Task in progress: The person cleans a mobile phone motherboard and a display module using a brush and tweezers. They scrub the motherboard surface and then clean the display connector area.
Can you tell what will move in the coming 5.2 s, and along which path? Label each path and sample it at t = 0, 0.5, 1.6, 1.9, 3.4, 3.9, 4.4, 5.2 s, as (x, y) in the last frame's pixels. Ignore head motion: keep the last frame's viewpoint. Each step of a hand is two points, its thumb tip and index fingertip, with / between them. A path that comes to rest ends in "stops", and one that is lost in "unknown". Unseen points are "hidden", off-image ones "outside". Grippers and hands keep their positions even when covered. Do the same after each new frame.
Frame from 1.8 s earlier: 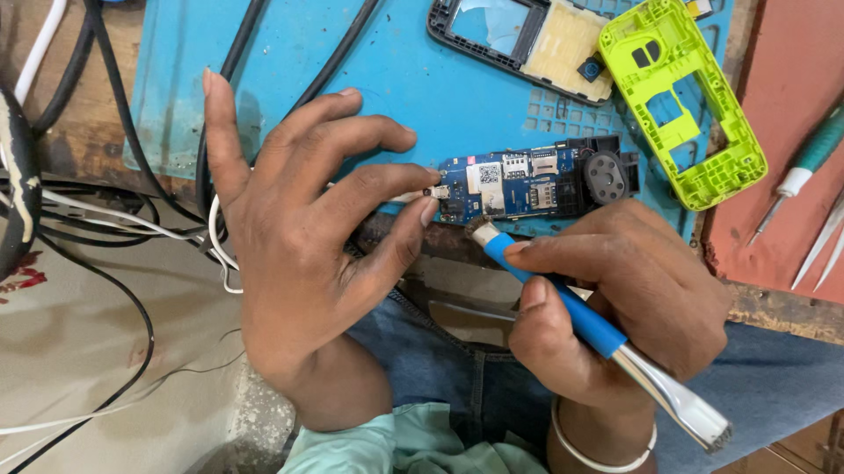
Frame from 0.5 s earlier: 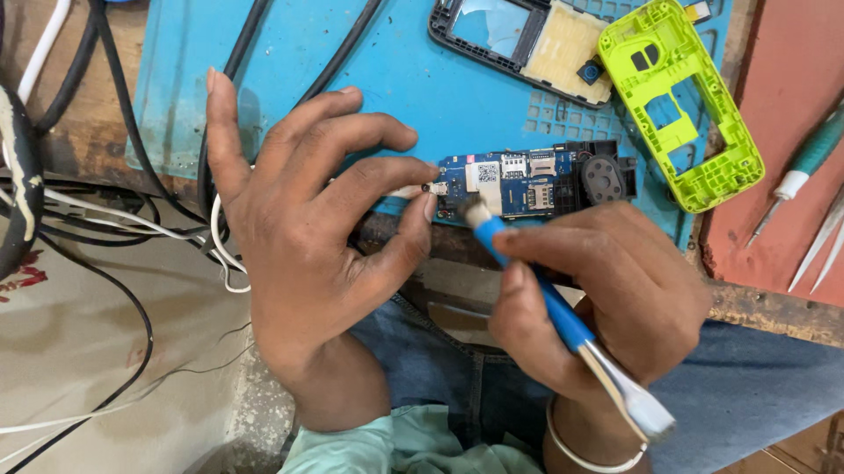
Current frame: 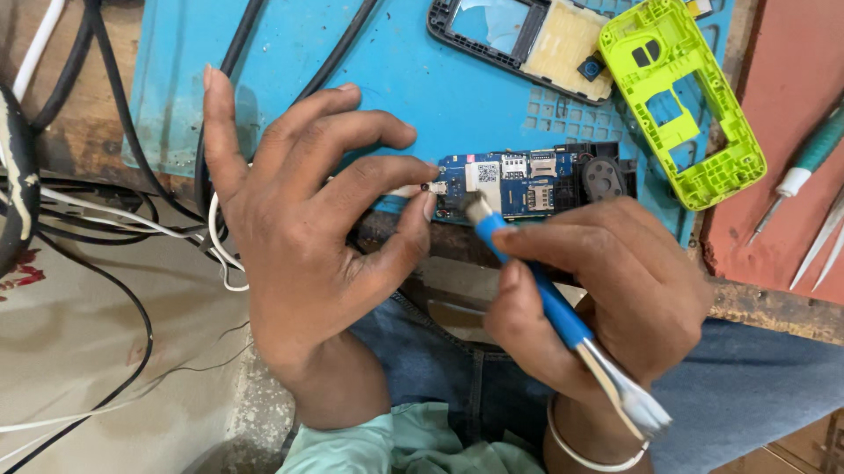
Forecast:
blue-handled double-ended cleaning brush: (563, 317) (569, 325) (605, 353) (582, 327) (577, 321) (570, 307) (568, 308) (570, 320)
right hand: (523, 262)/(529, 237) (525, 265)/(530, 243) (520, 268)/(524, 254) (527, 275)/(532, 245) (527, 275)/(532, 245) (531, 266)/(538, 235) (530, 264)/(540, 237) (526, 268)/(535, 247)

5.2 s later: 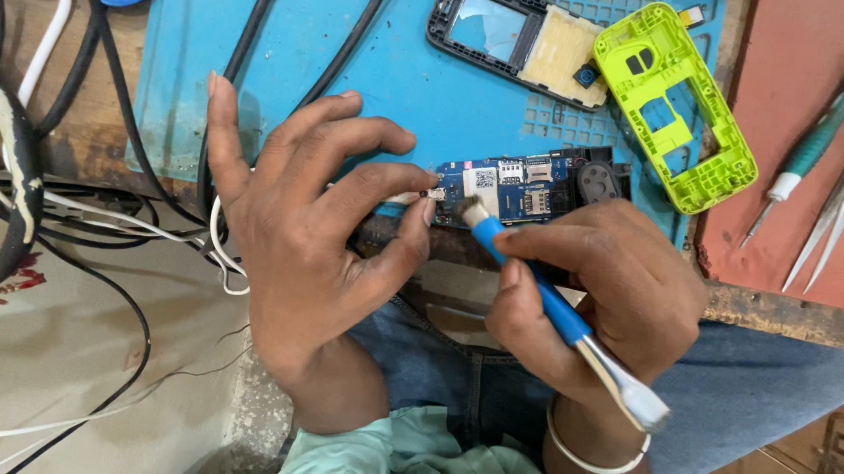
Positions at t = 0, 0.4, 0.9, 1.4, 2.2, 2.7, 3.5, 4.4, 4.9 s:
blue-handled double-ended cleaning brush: (562, 315) (579, 323) (582, 331) (587, 343) (584, 331) (590, 342) (586, 334) (574, 326) (570, 317)

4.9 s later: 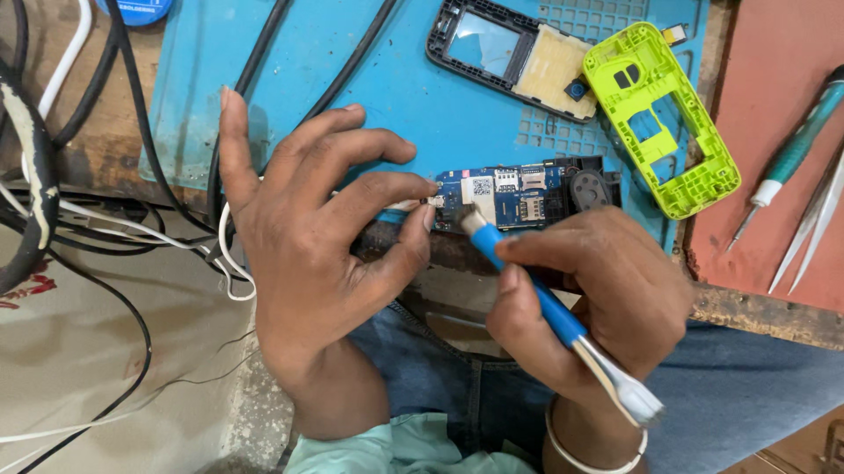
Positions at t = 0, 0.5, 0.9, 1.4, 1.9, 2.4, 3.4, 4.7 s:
blue-handled double-ended cleaning brush: (558, 316) (555, 304) (583, 344) (562, 327) (551, 310) (559, 317) (562, 323) (555, 316)

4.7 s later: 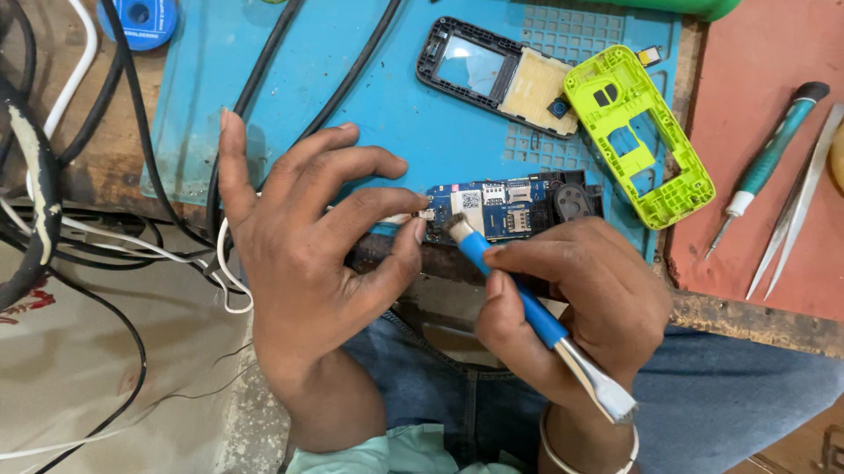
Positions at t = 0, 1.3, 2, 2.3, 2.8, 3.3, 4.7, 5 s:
blue-handled double-ended cleaning brush: (542, 320) (568, 352) (508, 251) (500, 250) (463, 212) (533, 250) (580, 349) (574, 351)
right hand: (506, 280)/(516, 263) (512, 298)/(520, 283) (467, 257)/(525, 213) (467, 258)/(518, 214) (476, 254)/(505, 232) (542, 266)/(603, 264) (495, 307)/(498, 266) (484, 303)/(494, 265)

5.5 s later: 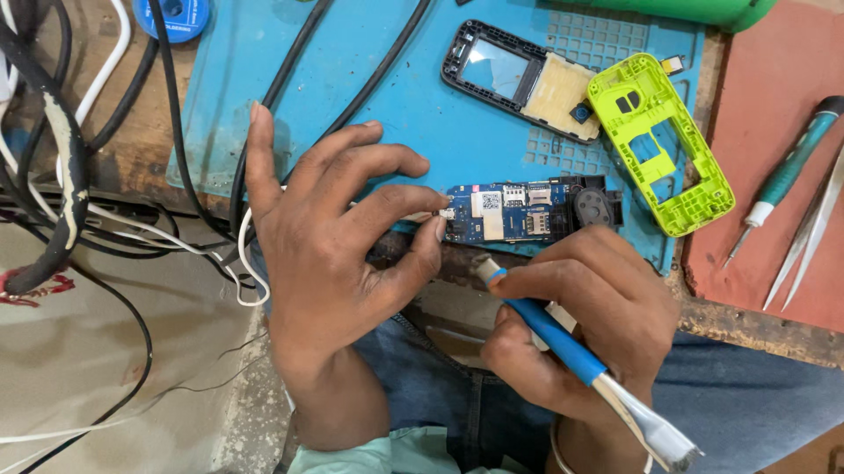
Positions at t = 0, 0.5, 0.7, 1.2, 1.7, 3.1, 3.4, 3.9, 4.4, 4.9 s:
blue-handled double-ended cleaning brush: (580, 361) (577, 355) (576, 355) (592, 342) (587, 345) (582, 346) (561, 324) (559, 312) (557, 298) (592, 314)
right hand: (490, 316)/(504, 276) (483, 312)/(497, 270) (483, 311)/(493, 270) (497, 294)/(509, 265) (499, 296)/(506, 256) (500, 293)/(502, 253) (507, 293)/(516, 256) (506, 263)/(539, 232) (494, 259)/(502, 210) (519, 272)/(522, 243)

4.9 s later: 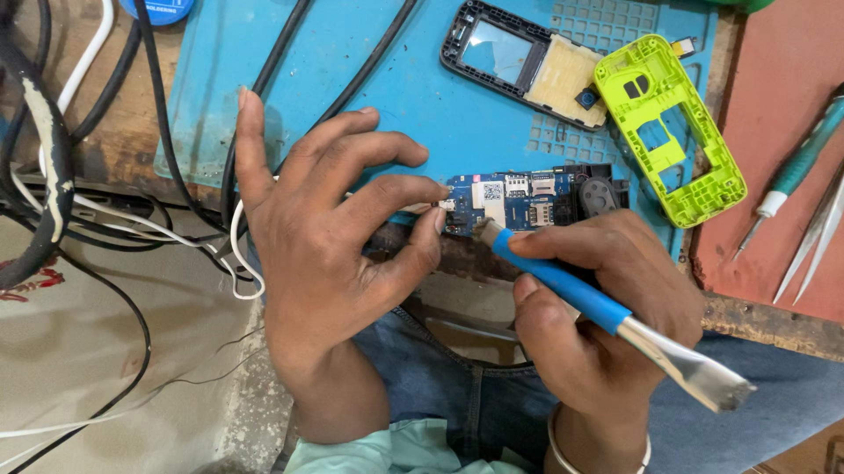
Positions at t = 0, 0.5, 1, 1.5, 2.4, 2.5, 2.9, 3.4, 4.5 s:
blue-handled double-ended cleaning brush: (605, 311) (607, 327) (604, 290) (597, 297) (574, 318) (591, 345) (574, 329) (587, 342) (561, 335)
right hand: (528, 266)/(532, 236) (522, 289)/(522, 250) (533, 229)/(548, 224) (531, 238)/(542, 237) (522, 287)/(528, 240) (509, 300)/(516, 251) (510, 293)/(521, 247) (507, 295)/(517, 251) (507, 294)/(513, 252)

